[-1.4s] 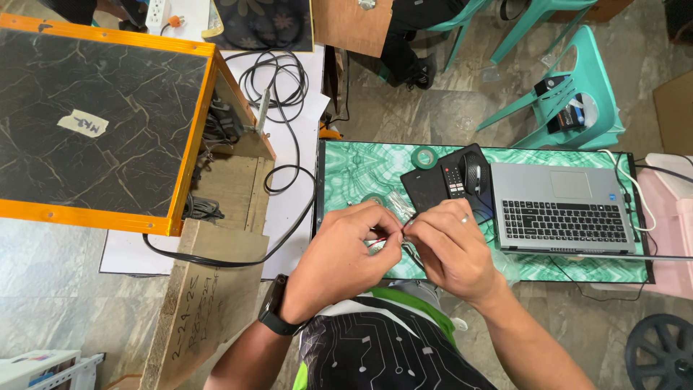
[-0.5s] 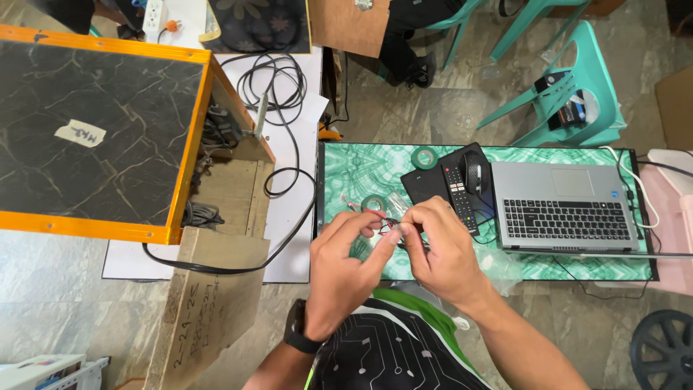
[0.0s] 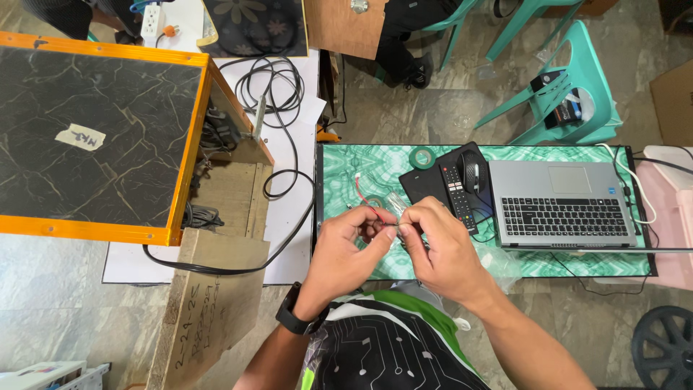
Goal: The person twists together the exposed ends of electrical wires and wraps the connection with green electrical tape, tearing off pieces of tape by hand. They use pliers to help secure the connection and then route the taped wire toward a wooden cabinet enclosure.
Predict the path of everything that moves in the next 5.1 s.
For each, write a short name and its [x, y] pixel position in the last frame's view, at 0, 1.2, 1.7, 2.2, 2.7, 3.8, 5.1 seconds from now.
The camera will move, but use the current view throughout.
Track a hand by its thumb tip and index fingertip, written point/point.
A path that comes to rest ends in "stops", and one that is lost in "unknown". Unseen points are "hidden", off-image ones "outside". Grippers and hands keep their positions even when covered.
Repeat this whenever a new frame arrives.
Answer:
left hand: [392, 232]/[392, 224] [392, 226]/[387, 223] [385, 219]/[382, 215] [389, 222]/[388, 216] [387, 217]/[385, 213] [388, 220]/[386, 215] [391, 217]/[390, 210]
right hand: [401, 226]/[404, 223] [400, 229]/[404, 218] [409, 218]/[406, 211] [402, 223]/[405, 222] [400, 219]/[400, 211] [410, 225]/[416, 211] [408, 213]/[406, 213]

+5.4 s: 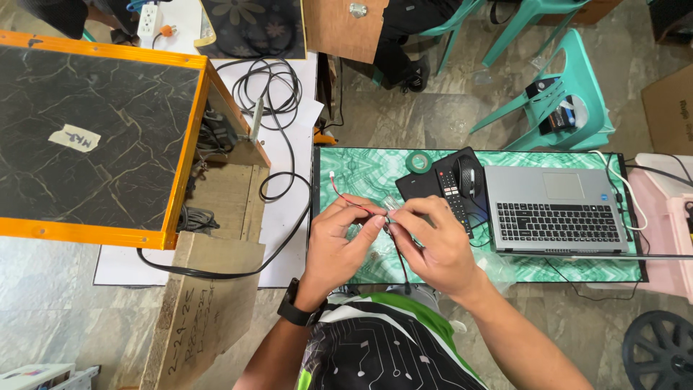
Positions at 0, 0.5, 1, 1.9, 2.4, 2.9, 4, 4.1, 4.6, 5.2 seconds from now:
red and black wire with connectors: [384, 218] [380, 220] [384, 215] [378, 229] [376, 219] [377, 203] [382, 220] [379, 222] [384, 228] [400, 237]
left hand: [381, 221]/[381, 213] [366, 222]/[385, 220] [379, 225]/[381, 207] [371, 229]/[355, 214] [370, 223]/[363, 213] [373, 210]/[359, 193] [376, 216]/[375, 204] [374, 216]/[370, 206] [364, 218]/[367, 210] [367, 226]/[373, 213]
right hand: [393, 226]/[394, 213] [388, 223]/[392, 212] [388, 219]/[389, 207] [390, 224]/[382, 226] [382, 226]/[375, 229] [380, 218]/[382, 222] [388, 212]/[386, 215] [385, 212]/[382, 217] [391, 215]/[391, 219] [414, 219]/[413, 223]

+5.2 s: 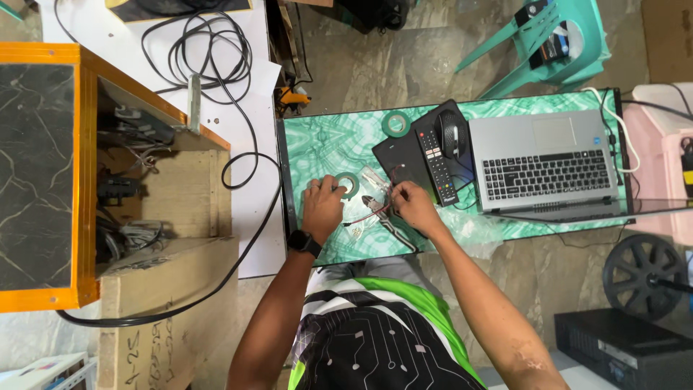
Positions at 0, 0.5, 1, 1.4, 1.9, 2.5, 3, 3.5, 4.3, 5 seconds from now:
red and black wire with connectors: [379, 210] [434, 267] stops
large green electrical tape roll: [345, 185] [395, 189] [458, 219] [444, 235] [423, 250] [410, 242] [415, 254] [390, 293] [397, 313] [407, 306]
left hand: [342, 203]/[347, 189] [368, 200]/[371, 189] [406, 229]/[398, 197] [396, 226]/[391, 210] [367, 217]/[376, 198] [401, 227]/[384, 213] [401, 244]/[401, 220] [387, 235]/[375, 223] [405, 250]/[384, 208] [390, 249]/[401, 230]
right hand: [391, 190]/[391, 194] [405, 188]/[399, 167] [439, 205]/[434, 180] [431, 182]/[414, 172] [435, 206]/[410, 188] [425, 213]/[416, 193] [420, 208]/[415, 207] [409, 208]/[416, 208] [407, 193]/[418, 168] [413, 180]/[418, 158]

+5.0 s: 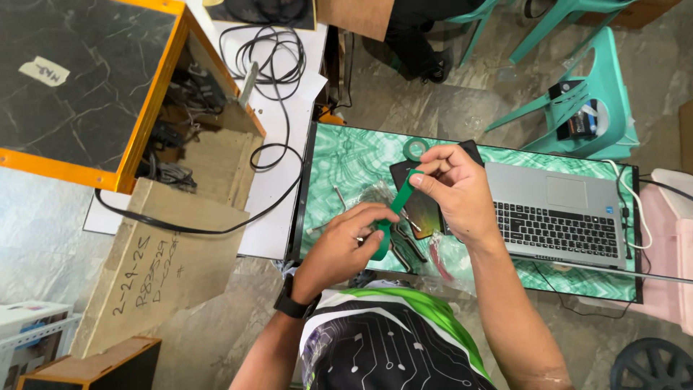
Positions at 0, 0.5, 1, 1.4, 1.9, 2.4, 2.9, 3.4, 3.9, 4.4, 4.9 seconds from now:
large green electrical tape roll: [378, 243] [376, 241] [375, 239] [369, 235] [362, 227] [363, 220] [344, 220] [335, 217] [334, 220] [346, 227] [343, 215]
cutting pliers with black and grey handles: [401, 238] [401, 238] [401, 238] [401, 238] [390, 233] [392, 231] [414, 223] [409, 203] [408, 203] [412, 207] [409, 200]
left hand: [380, 234]/[394, 217] [377, 219]/[380, 197] [388, 227]/[388, 207] [378, 217]/[388, 211] [364, 213]/[374, 200] [364, 206]/[373, 190] [346, 199]/[357, 180] [337, 192]/[349, 169] [336, 197]/[352, 166] [355, 202]/[377, 171] [351, 196]/[371, 174]
right hand: [415, 179]/[423, 160] [410, 180]/[416, 166] [421, 172]/[426, 162] [414, 175]/[416, 161] [385, 250]/[405, 225] [394, 254]/[406, 231] [427, 246]/[435, 246] [421, 227]/[415, 222] [435, 230]/[406, 206] [445, 236]/[410, 210] [444, 229]/[419, 199]

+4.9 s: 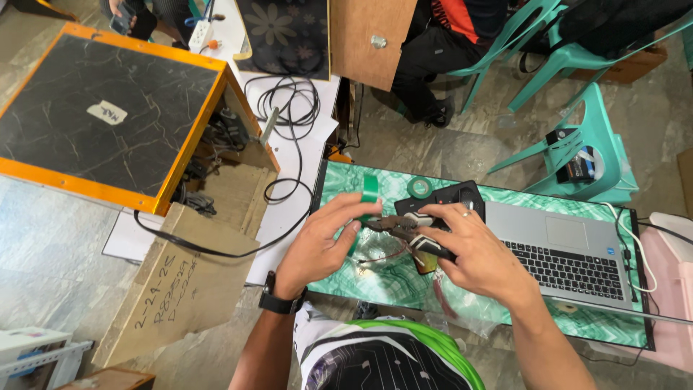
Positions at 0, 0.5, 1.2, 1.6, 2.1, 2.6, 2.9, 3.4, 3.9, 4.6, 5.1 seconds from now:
large green electrical tape roll: [351, 244] [353, 251] hidden hidden hidden hidden hidden hidden [94, 105] [80, 123] [70, 136]
cutting pliers with black and grey handles: [412, 232] [412, 239] [408, 241] [404, 245] [395, 240] [287, 195] [208, 176] [165, 145] [144, 111] [136, 92] [132, 93]
strip of green tape: hidden hidden hidden hidden hidden hidden hidden hidden hidden [49, 90] [74, 143]
left hand: [358, 226]/[377, 207] [358, 230]/[382, 204] [358, 235]/[385, 207] [357, 237]/[383, 210] [347, 234]/[374, 206] [194, 203]/[219, 155] [91, 189]/[116, 139] [40, 140]/[65, 99] [44, 117]/[64, 60] [65, 120]/[63, 107] [87, 195]/[45, 109]
right hand: [445, 261]/[421, 232] [434, 259]/[418, 248] [432, 263]/[418, 255] [425, 267]/[411, 260] [413, 263]/[400, 255] [325, 216]/[284, 204] [259, 199]/[212, 191] [212, 174]/[170, 157] [193, 144]/[177, 128] [180, 136]/[177, 108] [149, 140]/[159, 142]

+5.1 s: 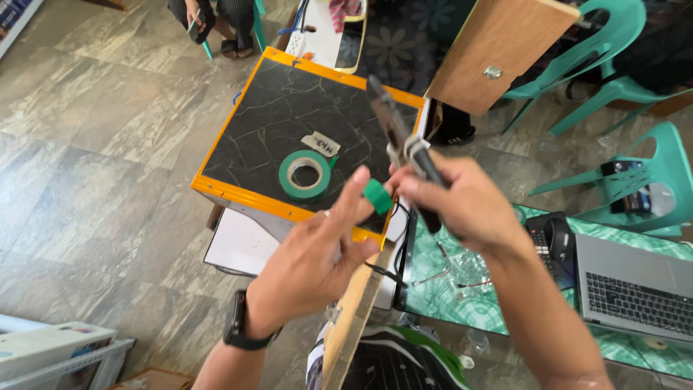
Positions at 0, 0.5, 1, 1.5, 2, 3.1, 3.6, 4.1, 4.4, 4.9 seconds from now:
cutting pliers with black and grey handles: [409, 146] [463, 201] [542, 235] [556, 235] [594, 268] [589, 262] [587, 267] [576, 264] [576, 265] [508, 183]
strip of green tape: [377, 196] [452, 232] [514, 243] [528, 233] [565, 237] [596, 245] [589, 247] [591, 251] [580, 252] [480, 190]
left hand: [378, 246]/[357, 164] [479, 309]/[479, 234] [527, 272]/[524, 247] [538, 253]/[535, 230] [556, 259]/[585, 229] [586, 266]/[636, 230] [572, 274]/[621, 231] [575, 273]/[633, 237] [561, 279]/[617, 235] [484, 263]/[474, 163]
right hand: [403, 187]/[395, 186] [456, 244]/[453, 240] [532, 276]/[534, 268] [542, 266]/[545, 258] [618, 300]/[583, 275] [613, 288]/[595, 276] [604, 294]/[587, 285] [591, 290]/[573, 277] [591, 293]/[581, 286] [524, 225]/[512, 190]

